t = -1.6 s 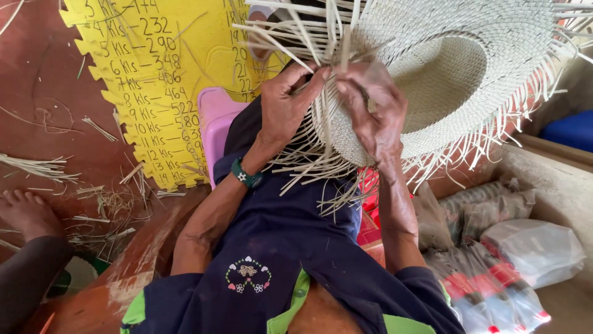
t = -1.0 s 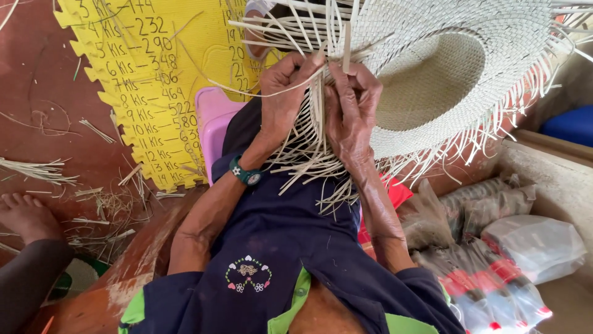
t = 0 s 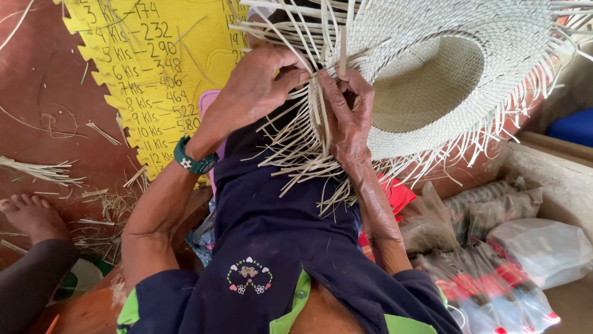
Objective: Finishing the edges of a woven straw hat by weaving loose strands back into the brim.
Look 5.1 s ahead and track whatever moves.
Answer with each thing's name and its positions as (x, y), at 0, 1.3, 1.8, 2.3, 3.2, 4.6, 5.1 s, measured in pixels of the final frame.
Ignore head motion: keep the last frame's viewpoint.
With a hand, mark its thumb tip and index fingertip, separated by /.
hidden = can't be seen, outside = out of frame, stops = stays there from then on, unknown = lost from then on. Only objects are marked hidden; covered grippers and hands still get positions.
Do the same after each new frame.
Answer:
left hand: (309, 77)/(309, 78) (305, 88)/(305, 94) (305, 91)/(304, 99) (304, 89)/(312, 91) (308, 81)/(299, 93) (307, 88)/(315, 86) (310, 83)/(309, 99)
right hand: (317, 93)/(332, 67) (295, 116)/(315, 104) (310, 93)/(317, 97) (322, 79)/(322, 80) (390, 105)/(391, 64) (300, 65)/(303, 65) (299, 73)/(299, 69)

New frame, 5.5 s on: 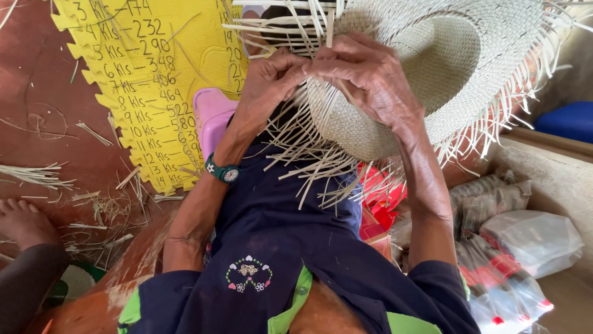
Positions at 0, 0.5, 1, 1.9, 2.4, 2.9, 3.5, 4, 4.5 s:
left hand: (307, 68)/(315, 69) (313, 69)/(312, 79) (322, 75)/(320, 77) (316, 69)/(316, 84) (316, 65)/(308, 83) (316, 72)/(316, 61) (323, 73)/(311, 87) (318, 72)/(312, 78) (317, 71)/(313, 71)
right hand: (317, 72)/(304, 66) (315, 60)/(315, 38) (317, 55)/(319, 58) (324, 67)/(316, 61) (355, 48)/(347, 46) (314, 66)/(317, 38) (336, 103)/(343, 98) (327, 77)/(321, 54) (327, 71)/(329, 71)

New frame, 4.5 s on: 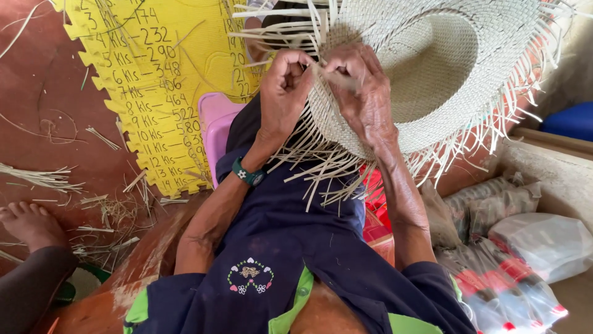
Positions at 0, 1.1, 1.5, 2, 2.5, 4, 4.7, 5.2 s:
left hand: (314, 67)/(310, 67) (304, 77)/(306, 82) (304, 74)/(303, 79) (303, 77)/(301, 83) (301, 77)/(297, 85) (302, 80)/(300, 82) (304, 84)/(308, 85) (305, 78)/(307, 81)
right hand: (323, 67)/(325, 67) (322, 70)/(318, 53) (333, 69)/(324, 55) (312, 85)/(328, 91) (327, 74)/(321, 62) (313, 73)/(314, 78) (319, 66)/(318, 66) (318, 64)/(319, 73)

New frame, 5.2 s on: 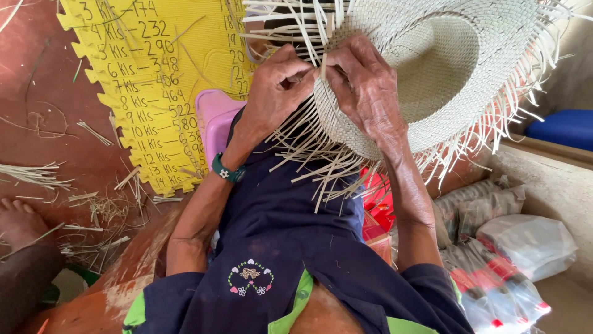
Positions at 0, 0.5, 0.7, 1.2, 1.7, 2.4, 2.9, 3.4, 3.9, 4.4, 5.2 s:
left hand: (316, 74)/(318, 78) (315, 72)/(309, 85) (317, 71)/(308, 87) (315, 74)/(310, 86) (318, 67)/(310, 76) (318, 69)/(317, 75) (317, 64)/(320, 60) (313, 63)/(313, 71) (325, 62)/(323, 70) (322, 62)/(316, 77) (324, 63)/(319, 70)
right hand: (331, 61)/(332, 69) (386, 87)/(375, 89) (346, 88)/(346, 76) (332, 75)/(324, 56) (319, 64)/(312, 46) (318, 47)/(314, 47) (322, 51)/(324, 35) (324, 62)/(331, 60) (341, 79)/(334, 67) (350, 57)/(327, 58) (341, 41)/(341, 45)

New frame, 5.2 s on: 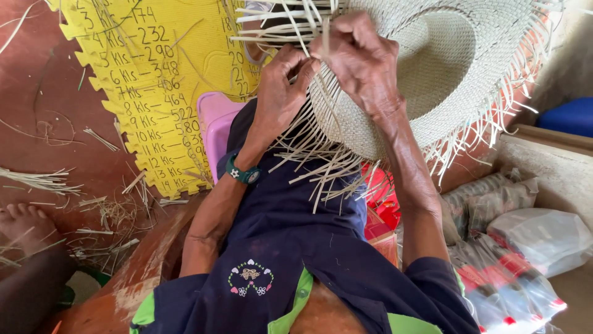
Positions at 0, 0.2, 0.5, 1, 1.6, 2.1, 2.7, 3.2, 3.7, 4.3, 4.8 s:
left hand: (317, 63)/(313, 71) (317, 60)/(310, 71) (314, 64)/(313, 66) (315, 61)/(312, 64) (326, 64)/(321, 73) (324, 62)/(315, 64) (317, 66)/(317, 62) (316, 50)/(297, 73) (313, 66)/(303, 75) (306, 74)/(309, 74) (303, 72)/(307, 80)
right hand: (332, 41)/(331, 46) (329, 42)/(328, 42) (318, 57)/(326, 39) (322, 51)/(334, 36) (330, 92)/(326, 82) (366, 105)/(353, 95) (328, 68)/(320, 51) (335, 63)/(335, 47) (329, 63)/(340, 49) (314, 86)/(323, 75) (317, 75)/(323, 74)

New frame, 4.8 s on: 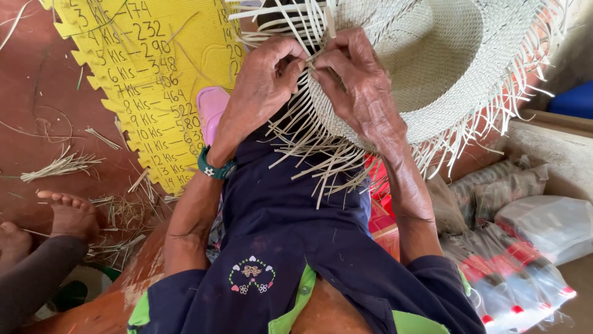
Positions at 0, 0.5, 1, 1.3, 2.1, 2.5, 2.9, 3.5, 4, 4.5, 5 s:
left hand: (299, 64)/(303, 72) (304, 64)/(307, 68) (314, 63)/(306, 71) (312, 62)/(308, 69) (313, 58)/(309, 60) (314, 53)/(318, 65) (322, 62)/(319, 58) (315, 58)/(324, 49) (320, 53)/(316, 68) stops
right hand: (313, 67)/(318, 66) (322, 55)/(320, 58) (319, 52)/(321, 45) (403, 20)/(403, 14) (311, 49)/(310, 37) (321, 71)/(318, 60) (307, 38)/(309, 35) (322, 52)/(320, 31) (319, 46)/(321, 47) (331, 56)/(334, 40) (330, 25)/(337, 32)

